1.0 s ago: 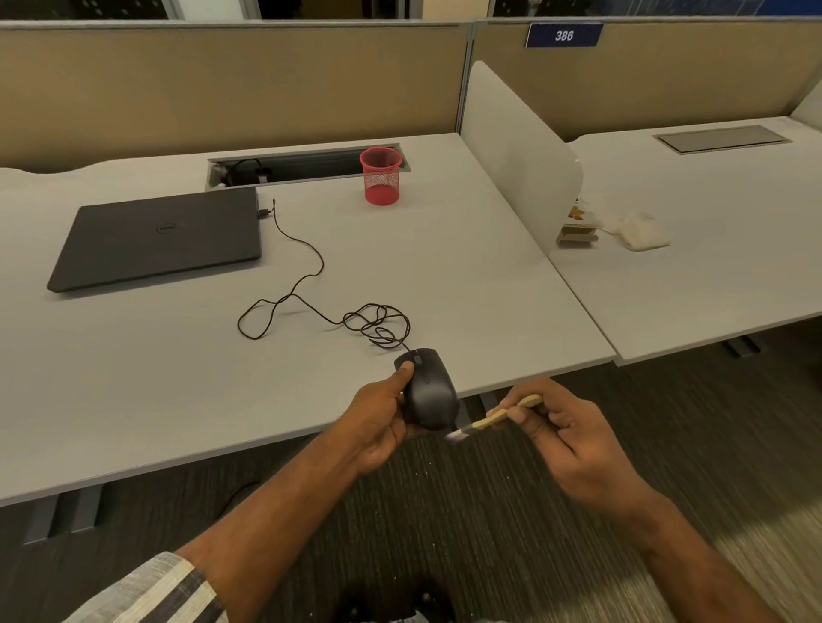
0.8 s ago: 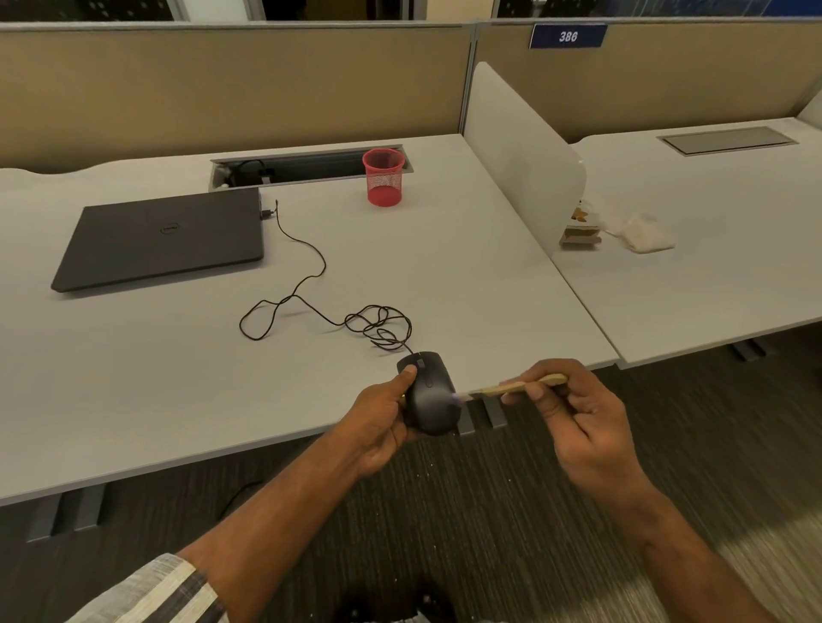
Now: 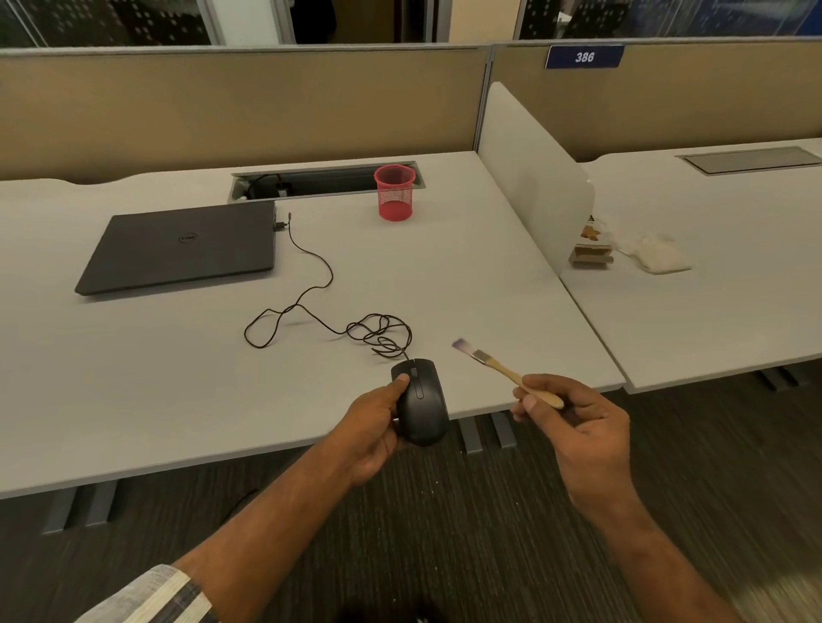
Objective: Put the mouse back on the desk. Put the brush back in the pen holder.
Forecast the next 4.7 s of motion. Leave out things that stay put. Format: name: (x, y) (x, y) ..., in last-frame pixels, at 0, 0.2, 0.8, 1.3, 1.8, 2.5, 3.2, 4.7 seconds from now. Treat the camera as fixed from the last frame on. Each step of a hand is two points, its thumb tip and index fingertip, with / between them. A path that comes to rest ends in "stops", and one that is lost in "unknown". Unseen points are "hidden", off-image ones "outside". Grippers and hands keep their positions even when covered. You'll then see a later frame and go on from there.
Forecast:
black wired mouse: (420, 402) (423, 399) (433, 392) (444, 384) (433, 341) (403, 293) stops
small wooden-handled brush: (507, 372) (499, 360) (491, 363) (468, 351) (455, 313) (415, 268) (422, 257) (396, 162)
left hand: (408, 382)/(415, 387) (410, 380)/(418, 384) (421, 376)/(427, 378) (426, 368)/(437, 375) (384, 343)/(365, 320) (368, 294)/(346, 268) (370, 297)/(352, 269) (365, 287)/(352, 261)
right hand: (530, 401)/(525, 378) (531, 385)/(521, 372) (485, 394)/(474, 391) (464, 379)/(456, 376) (447, 339)/(441, 337) (412, 285)/(412, 282) (429, 275)/(428, 273) (396, 170)/(408, 172)

